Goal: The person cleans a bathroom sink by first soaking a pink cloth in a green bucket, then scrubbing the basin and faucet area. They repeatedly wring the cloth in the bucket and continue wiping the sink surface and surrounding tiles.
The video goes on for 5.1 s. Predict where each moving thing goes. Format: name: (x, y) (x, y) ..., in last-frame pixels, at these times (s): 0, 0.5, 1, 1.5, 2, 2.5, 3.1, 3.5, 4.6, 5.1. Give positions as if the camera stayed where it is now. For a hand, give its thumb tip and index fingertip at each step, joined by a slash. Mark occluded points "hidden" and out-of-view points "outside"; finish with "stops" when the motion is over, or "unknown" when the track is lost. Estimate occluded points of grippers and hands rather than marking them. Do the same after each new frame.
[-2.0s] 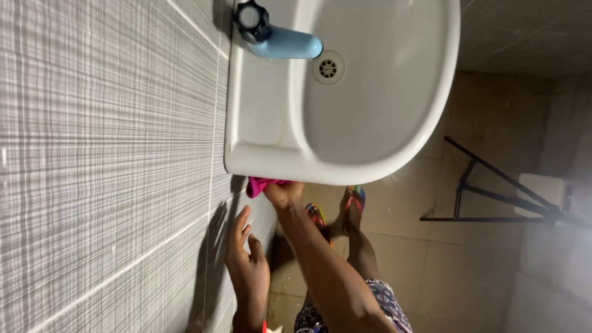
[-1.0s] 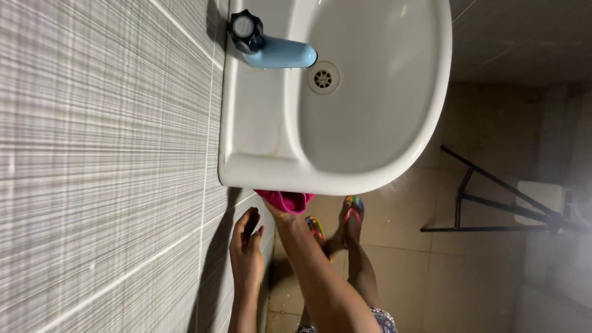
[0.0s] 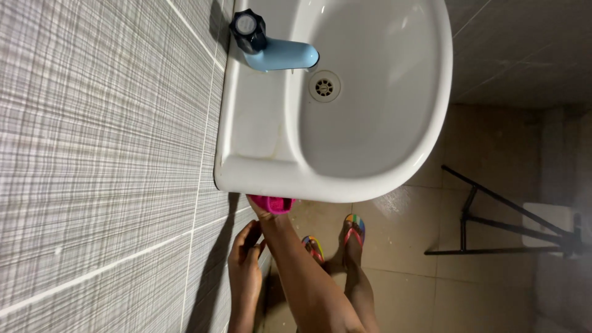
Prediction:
pink cloth: (273, 203) (410, 185) (398, 190) (431, 70) (431, 73) (440, 97) (445, 8) (338, 110) (378, 101) outside
left hand: (256, 245)/(253, 222) (287, 234)/(297, 222) (397, 159)/(421, 138) (410, 79)/(426, 61) (406, 59)/(419, 43) (384, 81)/(395, 65) (308, 135)/(314, 114) (263, 161)/(273, 140) (231, 119)/(236, 117) outside
right hand: (353, 183)/(340, 182) (423, 156)/(407, 151) (430, 124)/(416, 122) (438, 67)/(427, 69) (430, 74)/(423, 75) (429, 97)/(425, 96) (441, 33)/(442, 18) (328, 153)/(320, 129) outside outside

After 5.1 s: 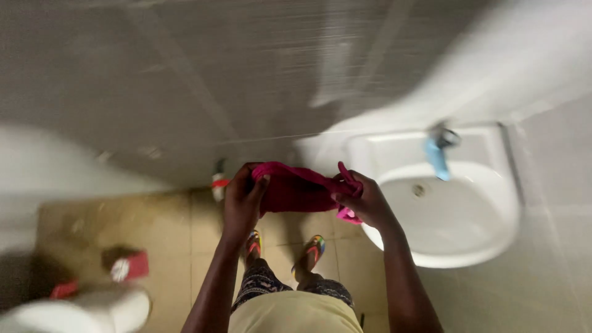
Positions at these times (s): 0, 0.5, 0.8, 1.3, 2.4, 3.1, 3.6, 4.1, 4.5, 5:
pink cloth: (302, 189) (86, 280) outside outside outside outside outside outside outside outside
left hand: (266, 174)/(269, 170) (36, 316)/(33, 310) outside outside outside outside outside outside outside outside/(88, 327)
right hand: (333, 195)/(334, 176) (103, 233)/(104, 236) outside outside outside outside outside outside outside outside

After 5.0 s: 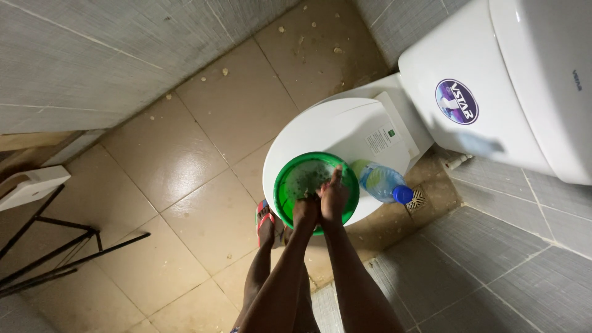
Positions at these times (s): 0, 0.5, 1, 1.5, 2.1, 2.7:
pink cloth: (320, 195) (319, 196) (328, 192) (320, 195) (326, 202) (316, 216)
left hand: (310, 192)/(314, 204) (318, 194)/(314, 200) (314, 191)/(324, 198) (315, 191)/(313, 196) (312, 191)/(316, 202) (287, 214)/(296, 217)
right hand: (339, 169)/(326, 185) (327, 177)/(325, 184) (319, 183)/(316, 180) (336, 168)/(330, 185) (335, 174)/(333, 191) (346, 194)/(335, 189)

